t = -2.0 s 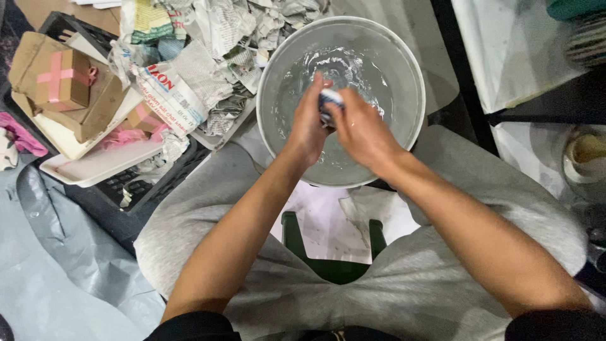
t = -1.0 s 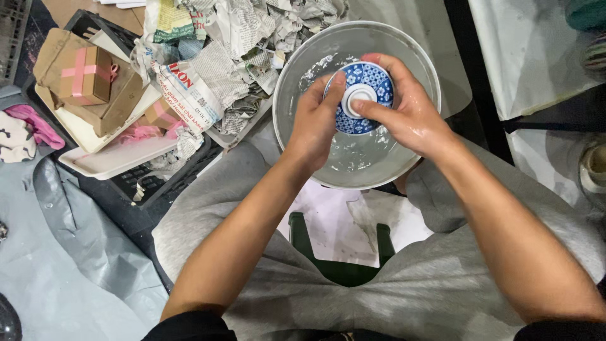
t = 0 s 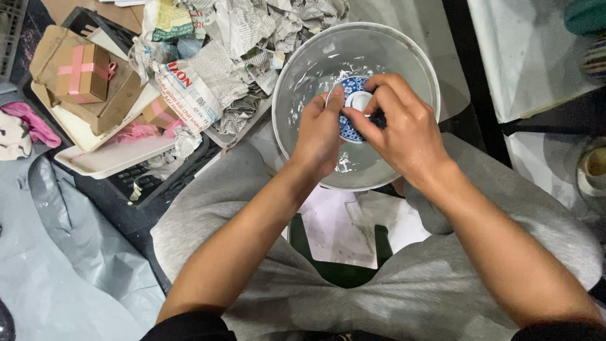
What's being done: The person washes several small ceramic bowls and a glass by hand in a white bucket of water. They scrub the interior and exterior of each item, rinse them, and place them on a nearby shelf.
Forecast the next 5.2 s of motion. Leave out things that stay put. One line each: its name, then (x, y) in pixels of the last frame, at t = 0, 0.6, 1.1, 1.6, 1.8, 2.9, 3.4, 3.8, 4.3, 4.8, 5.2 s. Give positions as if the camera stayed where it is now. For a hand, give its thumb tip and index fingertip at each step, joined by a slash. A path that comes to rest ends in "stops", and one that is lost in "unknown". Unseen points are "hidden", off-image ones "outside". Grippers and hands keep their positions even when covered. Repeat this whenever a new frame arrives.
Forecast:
blue floral-patterned small ceramic bowl: (356, 108) (357, 107) (349, 102) (372, 102) (374, 99) (333, 135) (345, 134) (348, 128) (361, 85) (393, 54) (358, 88)
left hand: (335, 87)/(349, 95) (323, 88)/(345, 87) (318, 66)/(339, 80) (375, 97)/(351, 75) (356, 89)/(355, 70) (334, 129)/(332, 123) (332, 132)/(333, 125) (332, 128)/(341, 126) (338, 94)/(354, 77) (337, 70)/(339, 51) (339, 125)/(326, 102)
right hand: (349, 114)/(370, 105) (345, 123)/(350, 85) (358, 97)/(355, 62) (399, 64)/(377, 89) (410, 63)/(377, 82) (344, 159)/(338, 146) (337, 168)/(341, 156) (359, 153)/(367, 138) (380, 95)/(375, 82) (434, 62)/(431, 57) (373, 95)/(379, 96)

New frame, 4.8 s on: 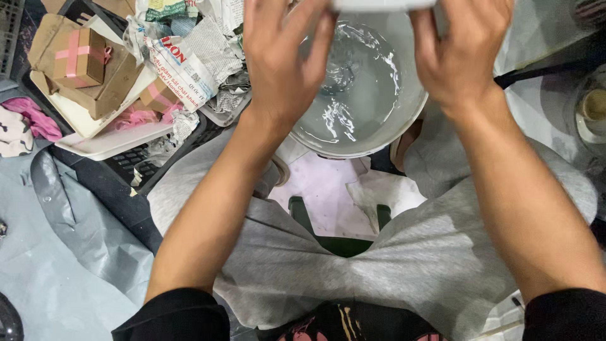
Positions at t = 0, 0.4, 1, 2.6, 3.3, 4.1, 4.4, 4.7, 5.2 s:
blue floral-patterned small ceramic bowl: (379, 4) (352, 63) (385, 3) hidden hidden hidden hidden hidden hidden
white ceramic bowl with navy geometric border: (326, 75) (326, 75) (326, 75) (326, 75) hidden hidden hidden (346, 79) (355, 77)
left hand: (326, 24)/outside (335, 96)/(321, 75) (339, 94)/(321, 84) (356, 106)/(348, 93) (323, 140)/(322, 107) (322, 147)/(325, 109) (325, 140)/(323, 113) (329, 138)/(324, 115) (345, 84)/(332, 51)
right hand: (421, 13)/(417, 7) (367, 68)/(373, 70) (413, 0)/(410, 10) unknown

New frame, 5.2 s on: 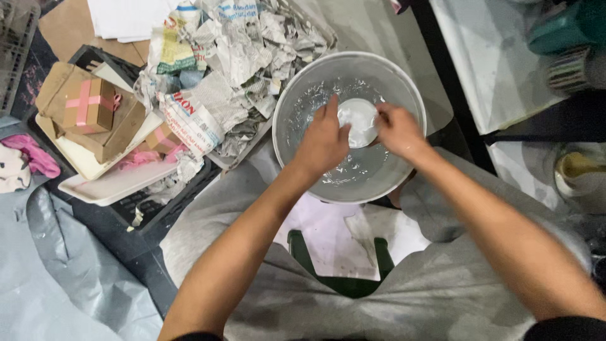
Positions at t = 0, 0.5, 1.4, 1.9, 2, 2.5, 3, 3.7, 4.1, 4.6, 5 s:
white ceramic bowl with navy geometric border: (357, 123) (363, 122) (347, 127) (372, 117) (369, 117) (361, 104) (355, 105) (361, 114) (368, 114) (347, 121) (357, 114)
left hand: (347, 129)/(335, 98) (357, 121)/(354, 107) (333, 103)/(347, 108) (367, 113)/(366, 100) (371, 117)/(361, 99) (338, 92)/(348, 95) (332, 91)/(343, 94) (327, 96)/(347, 95) (337, 100)/(354, 108) (322, 86)/(341, 101) (336, 94)/(344, 104)
right hand: (376, 117)/(375, 110) (381, 121)/(378, 104) (354, 138)/(355, 128) (386, 84)/(375, 100) (384, 85)/(372, 98) (358, 118)/(363, 91) (360, 124)/(362, 111) (351, 131)/(359, 102) (359, 104)/(372, 91) (357, 119)/(345, 93) (375, 89)/(367, 113)

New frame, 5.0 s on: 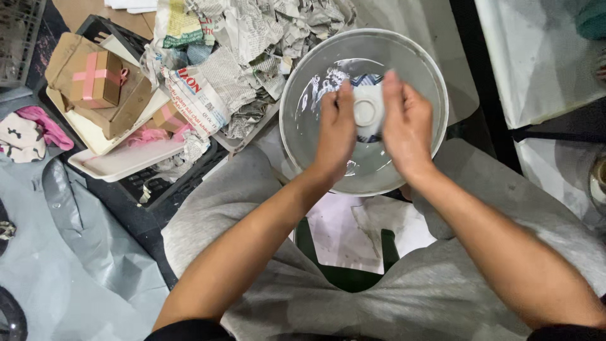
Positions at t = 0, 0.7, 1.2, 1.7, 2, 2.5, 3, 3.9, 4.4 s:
white ceramic bowl with navy geometric border: (366, 109) (349, 130) (366, 124) (368, 106) (347, 112) (346, 139) (350, 145) (383, 80) (372, 117)
left hand: (347, 84)/(356, 95) (344, 89)/(358, 99) (363, 100)/(362, 102) (365, 114)/(362, 99) (343, 97)/(337, 96) (333, 137)/(338, 127) (335, 137)/(338, 133) (356, 99)/(359, 64) (351, 153)/(345, 122)
right hand: (390, 80)/(379, 106) (354, 147)/(346, 126) (366, 114)/(378, 91) (385, 86)/(380, 122) (364, 116)/(360, 106) (365, 147)/(364, 127) (359, 156)/(358, 132) (390, 90)/(399, 77) (386, 118)/(389, 108)

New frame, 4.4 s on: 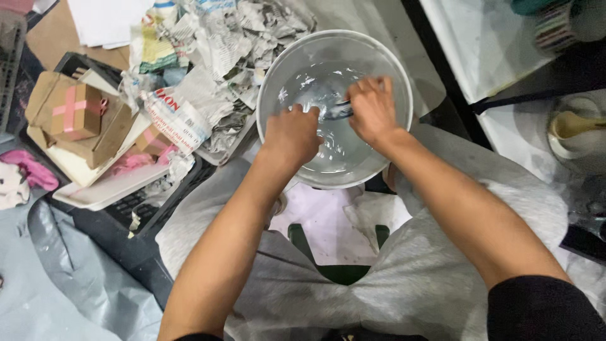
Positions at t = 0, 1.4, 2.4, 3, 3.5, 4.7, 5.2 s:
white ceramic bowl with navy geometric border: (339, 111) (341, 107) outside hidden hidden hidden hidden
left hand: (321, 143)/(312, 116) (321, 134)/(308, 101) (383, 126)/(373, 98) (369, 125)/(355, 108) (334, 97)/(321, 87) (296, 104)/(289, 117) (302, 99)/(299, 108)
right hand: (351, 109)/(352, 100) (340, 107)/(345, 91) outside outside unknown

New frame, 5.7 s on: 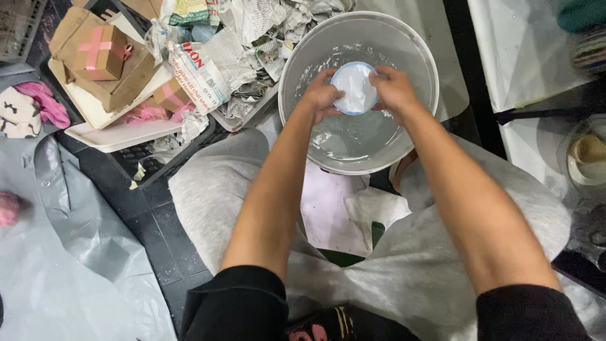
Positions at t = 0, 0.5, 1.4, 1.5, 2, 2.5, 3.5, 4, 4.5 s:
blue-and-white ceramic bowl with light blue rim: (355, 88) (356, 93) (361, 103) (365, 100) (359, 86) (358, 98) (349, 81) (370, 84) (356, 91)
left hand: (342, 95)/(337, 73) (347, 90)/(345, 70) (335, 65)/(354, 88) (337, 63)/(354, 90) (332, 67)/(352, 72) (356, 78)/(362, 81) (335, 59)/(350, 59) (363, 92)/(364, 71) (351, 78)/(351, 79)
right hand: (370, 78)/(372, 71) (370, 130)/(363, 79) (372, 62)/(370, 88) (372, 63)/(365, 85) (353, 85)/(349, 85) (355, 84)/(367, 94) (350, 115)/(365, 76) (381, 77)/(378, 90) (374, 76)/(372, 90)

